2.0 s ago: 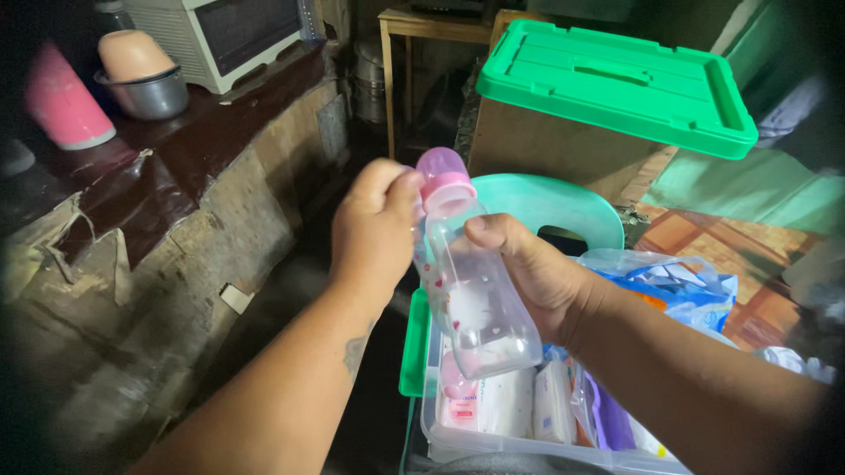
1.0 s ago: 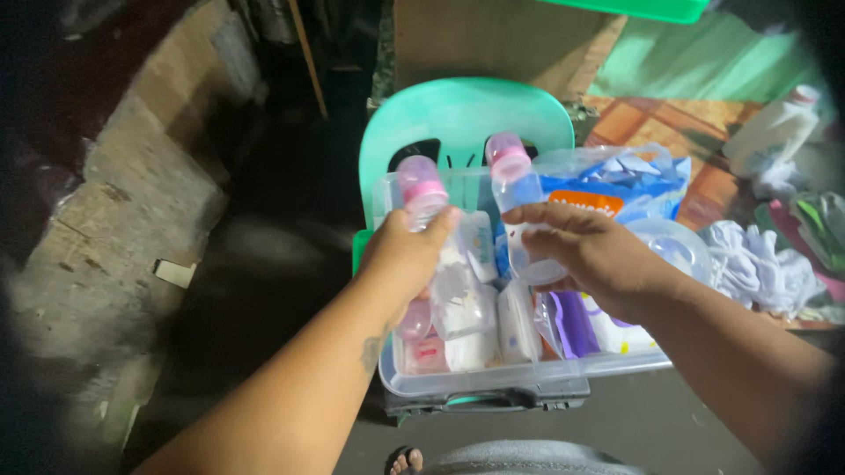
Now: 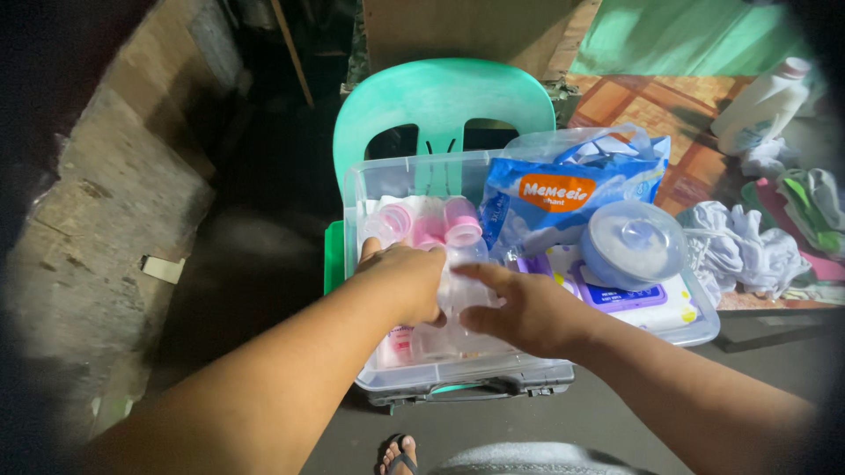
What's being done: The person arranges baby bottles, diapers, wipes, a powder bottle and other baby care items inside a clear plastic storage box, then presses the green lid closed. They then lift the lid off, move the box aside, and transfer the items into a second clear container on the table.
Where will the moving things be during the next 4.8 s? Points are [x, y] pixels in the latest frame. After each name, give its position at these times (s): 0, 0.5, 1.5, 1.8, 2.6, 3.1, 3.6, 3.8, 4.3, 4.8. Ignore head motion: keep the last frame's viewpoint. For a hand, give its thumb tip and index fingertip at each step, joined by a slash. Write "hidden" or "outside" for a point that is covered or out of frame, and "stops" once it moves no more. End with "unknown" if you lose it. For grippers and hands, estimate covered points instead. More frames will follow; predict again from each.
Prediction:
tall printed baby bottle with pink cap: [430, 290] [432, 289] [455, 274] [463, 270] [498, 349] stops
tall clear baby bottle with pink cap: [470, 277] [479, 288] [485, 274] [492, 274] [557, 350] stops
small baby bottle with clear cap: [385, 226] [385, 226] [385, 226] [385, 226] hidden hidden [493, 217] [511, 241] [498, 244] [474, 242]
left hand: [437, 326]/[429, 277] [446, 342]/[436, 272] [454, 351]/[454, 259] [470, 327]/[457, 260] [447, 243]/[461, 241] [456, 236]/[471, 225] [451, 233]/[454, 203] [477, 232]/[497, 219] [468, 241]/[481, 229] [463, 232]/[480, 219]
right hand: [463, 323]/[453, 267] [478, 327]/[469, 267] [501, 345]/[485, 291] [501, 330]/[485, 287] [538, 382]/[520, 349] [554, 389]/[530, 355] [584, 347]/[561, 315] [597, 359]/[574, 327] [595, 380]/[566, 345] [520, 422]/[487, 373]

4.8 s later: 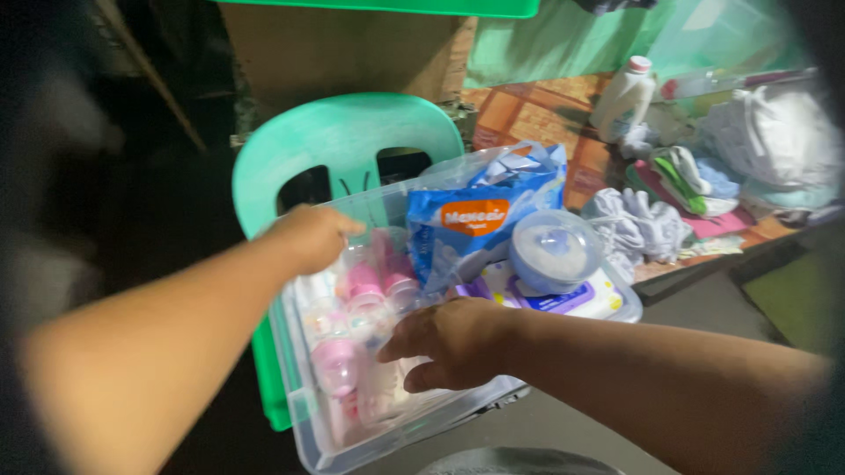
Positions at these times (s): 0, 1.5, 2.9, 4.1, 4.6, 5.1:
small baby bottle with clear cap: [351, 244] hidden [285, 245] stops
small baby bottle with pink cap: [331, 351] hidden [318, 309] [276, 300] stops
round blue powder container: [554, 252] [554, 252] [536, 232] [413, 279] [416, 347] [408, 343]
left hand: [349, 240]/[364, 226] [277, 323]/[309, 282] [319, 356]/[316, 334] [265, 307]/[252, 293] [261, 306]/[245, 294] [242, 304]/[229, 289]
right hand: [415, 390]/[385, 358] [410, 391]/[376, 361] [518, 276]/[533, 191] [424, 336]/[404, 224] [437, 383]/[398, 304] [434, 386]/[390, 284]

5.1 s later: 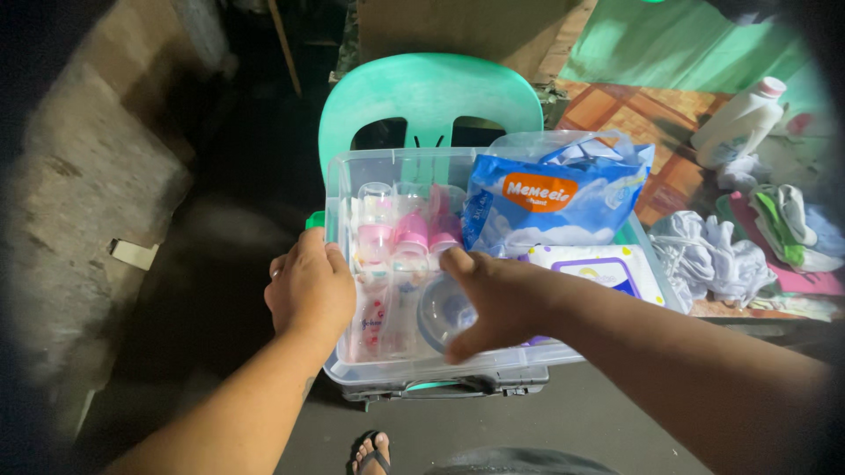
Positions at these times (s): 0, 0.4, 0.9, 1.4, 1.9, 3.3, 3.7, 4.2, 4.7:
round blue powder container: [450, 314] [506, 225] [559, 231] [568, 232] [571, 227] [488, 290] [483, 290] [485, 287] [490, 295]
bag of cotton swabs: [492, 303] [492, 303] [492, 303] [492, 303] [486, 270] [358, 209] [358, 207] [368, 213] [364, 183]
left hand: [333, 251]/[324, 237] [347, 253]/[349, 214] [351, 291]/[356, 287] [440, 270]/[434, 265] [466, 304]/[463, 311] [347, 228]/[343, 224] [345, 225]/[341, 222] [352, 228]/[347, 230] [456, 264]/[459, 250]
right hand: [460, 354]/[446, 267] [510, 248]/[514, 174] [564, 246]/[567, 188] [586, 252]/[570, 188] [580, 248]/[569, 175] [506, 333]/[465, 249] [502, 329]/[478, 239] [497, 318]/[464, 245] [528, 328]/[468, 268]

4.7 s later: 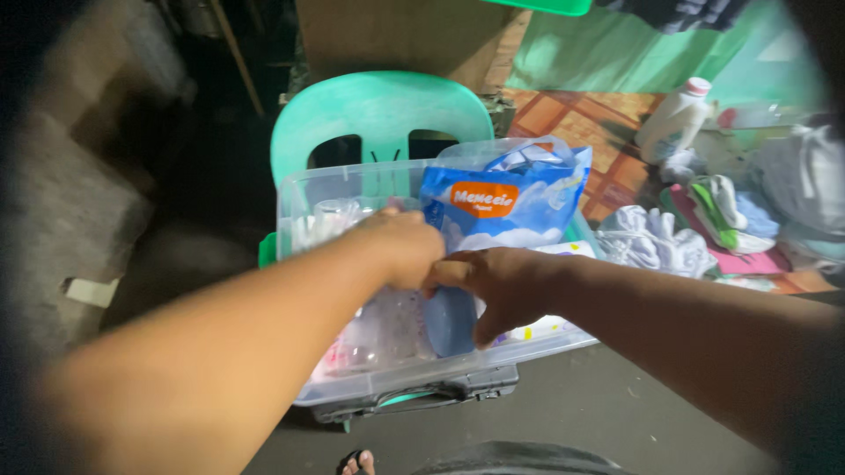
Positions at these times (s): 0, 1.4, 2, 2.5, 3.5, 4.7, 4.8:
tall clear baby bottle with pink cap: [412, 323] [409, 316] [412, 316] [421, 306] stops
bag of cotton swabs: [323, 228] [323, 228] [323, 228] [333, 257] [497, 177] [547, 216] [549, 215]
pink soap packet: [335, 356] [335, 356] [335, 356] [335, 356] [348, 353] [343, 237] [366, 177]
left hand: [421, 291]/[423, 277] [395, 329]/[416, 280] [398, 313]/[420, 283] [343, 207]/[264, 194] [348, 354]/[348, 315] [333, 254]/[338, 216] [343, 198]/[349, 177]
right hand: [488, 347]/[431, 295] [458, 352]/[410, 254] [465, 327]/[463, 326] [445, 266]/[433, 259] [509, 172]/[498, 168] [543, 226]/[540, 193] [545, 227]/[542, 196]

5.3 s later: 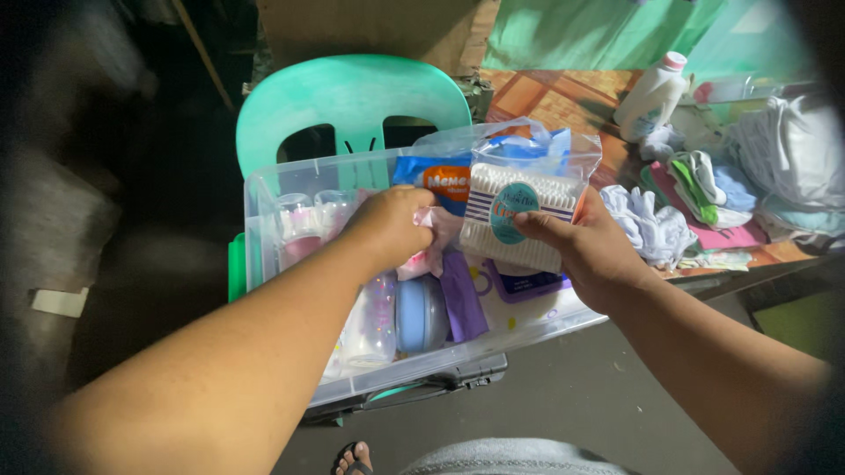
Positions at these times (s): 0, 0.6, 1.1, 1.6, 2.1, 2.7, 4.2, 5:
tall printed baby bottle with pink cap: [354, 330] [354, 330] [354, 330] [354, 330] [344, 296] [338, 314] [351, 309] [321, 273]
tall clear baby bottle with pink cap: [379, 314] [379, 314] [379, 314] [379, 314] [379, 314] [379, 314] [379, 314] [390, 269]
small baby bottle with clear cap: [294, 218] [294, 218] [294, 218] [294, 218] [294, 218] [315, 223] [459, 227] [469, 220]
bag of cotton swabs: [523, 208] [527, 213] [530, 215] [528, 216] [523, 215] [500, 220] [559, 259] [559, 259]
pink soap packet: [425, 240] [438, 251] [433, 250] [437, 260] [423, 264] stops
left hand: [422, 234]/[423, 218] [423, 253]/[431, 241] [431, 278]/[428, 235] [417, 274]/[422, 247] [336, 337]/[316, 270] [310, 252]/[312, 215] [339, 306]/[337, 281] [387, 309]/[377, 243]
right hand: [523, 219]/[519, 182] [527, 222]/[526, 186] [533, 222]/[531, 186] [528, 226]/[529, 191] [525, 224]/[513, 198] [504, 228]/[488, 196] [451, 224]/[463, 204] [464, 215]/[476, 193]

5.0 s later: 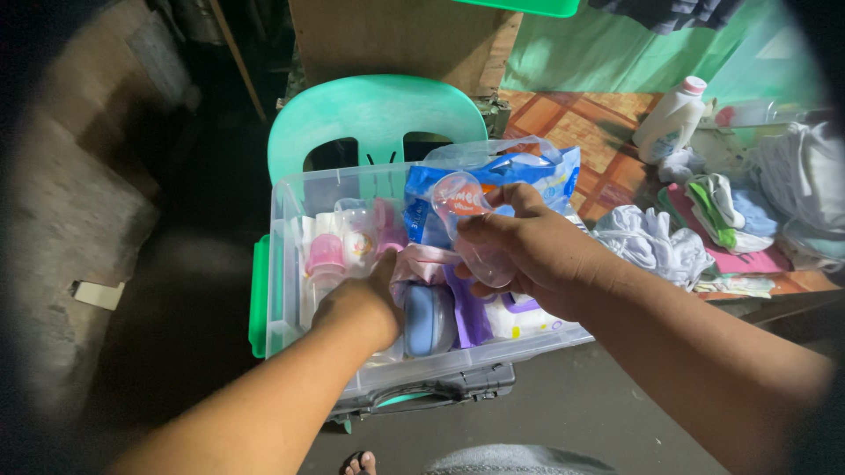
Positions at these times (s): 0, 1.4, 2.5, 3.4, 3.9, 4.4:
tall clear baby bottle with pink cap: [388, 270] [398, 328] stops
small baby bottle with clear cap: [471, 230] [511, 178] [531, 179] [554, 185] [608, 133] [574, 142]
pink soap packet: [422, 263] [443, 264] [450, 272] [451, 278] [453, 286] [440, 290]
blue diaper bag: [499, 187] [499, 187] [499, 187] [499, 187] [499, 187] [524, 209]
left hand: [389, 313]/[385, 249] [429, 278]/[427, 258] [444, 299]/[444, 260] [449, 283]/[446, 282] [455, 273]/[453, 277] [511, 202]/[497, 201]
right hand: [461, 222]/[477, 202] [502, 171]/[522, 134] [521, 179]/[545, 141] [542, 189]/[566, 142] [581, 162]/[583, 140] [566, 182]/[568, 135]

